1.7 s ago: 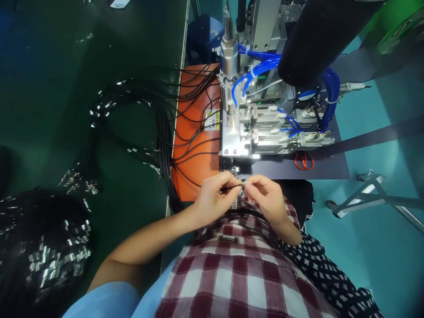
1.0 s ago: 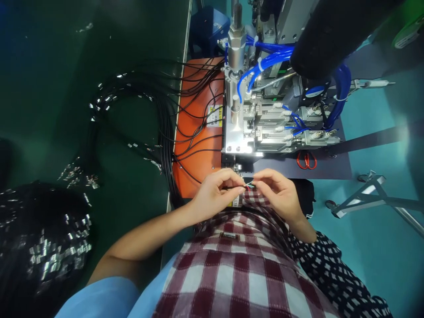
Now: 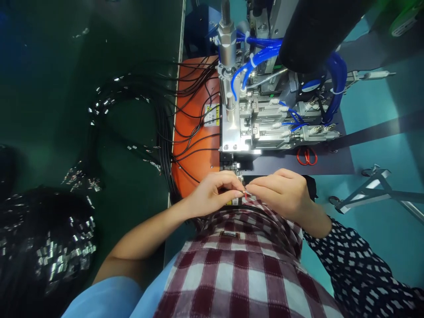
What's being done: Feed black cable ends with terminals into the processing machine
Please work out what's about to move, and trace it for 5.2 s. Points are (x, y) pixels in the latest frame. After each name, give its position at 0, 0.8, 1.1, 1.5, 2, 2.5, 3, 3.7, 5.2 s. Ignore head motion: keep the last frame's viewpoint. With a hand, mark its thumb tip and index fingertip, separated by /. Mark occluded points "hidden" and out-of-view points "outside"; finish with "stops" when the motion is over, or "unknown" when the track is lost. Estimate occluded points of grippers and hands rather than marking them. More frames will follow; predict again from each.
left hand: (245, 195)/(244, 196) (241, 182)/(239, 184) (242, 180)/(239, 181) (243, 179)/(240, 179) (243, 178)/(239, 177) (241, 176)/(238, 174) (241, 178)/(242, 173) (242, 177)/(238, 178) (242, 181)/(239, 183)
right hand: (254, 192)/(249, 190) (242, 184)/(245, 183) (241, 179)/(244, 180) (239, 182)/(242, 185) (241, 179)/(243, 180) (246, 178)/(247, 177) (245, 179)/(246, 180) (246, 182)/(247, 183) (241, 174)/(245, 179)

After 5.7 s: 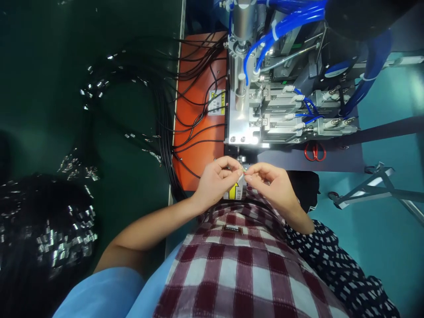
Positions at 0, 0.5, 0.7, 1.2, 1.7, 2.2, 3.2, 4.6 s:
left hand: (248, 171)/(240, 173) (247, 172)/(240, 175) (247, 172)/(240, 176) (245, 172)/(240, 176) (245, 172)/(239, 175) (230, 161)/(237, 161) (233, 166)/(242, 159) (232, 165)/(241, 160)
right hand: (245, 175)/(246, 177) (241, 178)/(243, 179) (247, 174)/(249, 172) (245, 173)/(248, 179) (246, 174)/(248, 180) (248, 159)/(251, 164) (246, 157)/(249, 162) (249, 157)/(248, 161)

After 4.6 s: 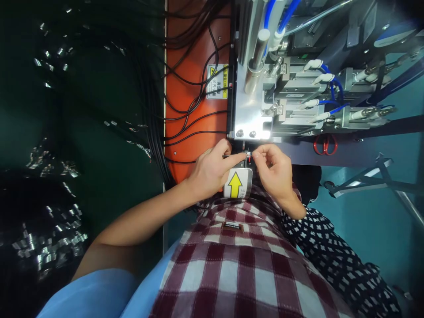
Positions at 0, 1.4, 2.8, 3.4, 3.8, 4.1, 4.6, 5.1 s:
black cable with stripped wire ends: (182, 163) (182, 163) (183, 163) (182, 163) (183, 166) (184, 164) (186, 166) (191, 137)
left hand: (236, 161)/(245, 155) (233, 158)/(243, 156) (233, 158)/(243, 156) (235, 159)/(242, 155) (236, 164)/(244, 156) (236, 163)/(244, 156) (235, 163)/(244, 155) (208, 174)/(216, 156)

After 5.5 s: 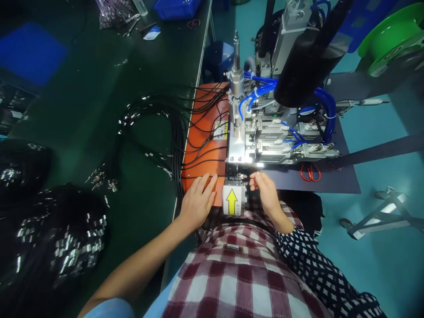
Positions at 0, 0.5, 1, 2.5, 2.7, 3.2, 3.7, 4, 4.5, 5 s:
black cable with stripped wire ends: hidden hidden (184, 204) (195, 181) stops
left hand: (213, 193)/(215, 177) (208, 164)/(218, 160) (181, 198)/(184, 204) (241, 191)/(245, 198) (241, 192)/(245, 197) (243, 191)/(238, 192) (242, 189)/(237, 191) (244, 191)/(242, 191) (242, 189)/(236, 190) (242, 190)/(236, 190)
right hand: (256, 173)/(251, 178) (267, 177)/(264, 182) (273, 179)/(270, 184) (250, 190)/(248, 192) (250, 191)/(249, 194) (249, 190)/(251, 191) (243, 190)/(244, 192) (242, 192)/(243, 196) (241, 192)/(242, 198) (245, 192)/(244, 191)

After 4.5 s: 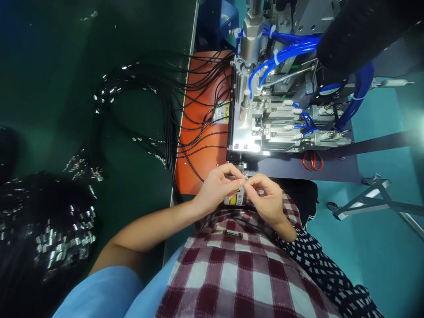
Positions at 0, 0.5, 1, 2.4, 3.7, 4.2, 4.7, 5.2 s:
right hand: (245, 184)/(246, 189) (250, 183)/(249, 182) (249, 181)/(250, 185) (253, 185)/(253, 187) (250, 181)/(250, 179) (250, 180)/(250, 185) stops

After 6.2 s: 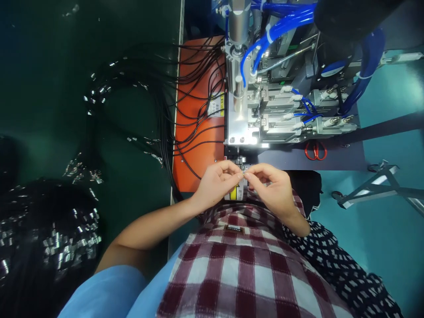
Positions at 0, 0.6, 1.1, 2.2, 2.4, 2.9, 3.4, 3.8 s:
left hand: (247, 173)/(240, 177) (235, 167)/(238, 168) (231, 162)/(239, 161) stops
right hand: (245, 174)/(245, 176) (250, 164)/(252, 170) (246, 158)/(248, 164) (247, 158)/(248, 163) (247, 159)/(248, 163) (248, 158)/(248, 161) (246, 157)/(249, 162) (245, 156)/(246, 158)

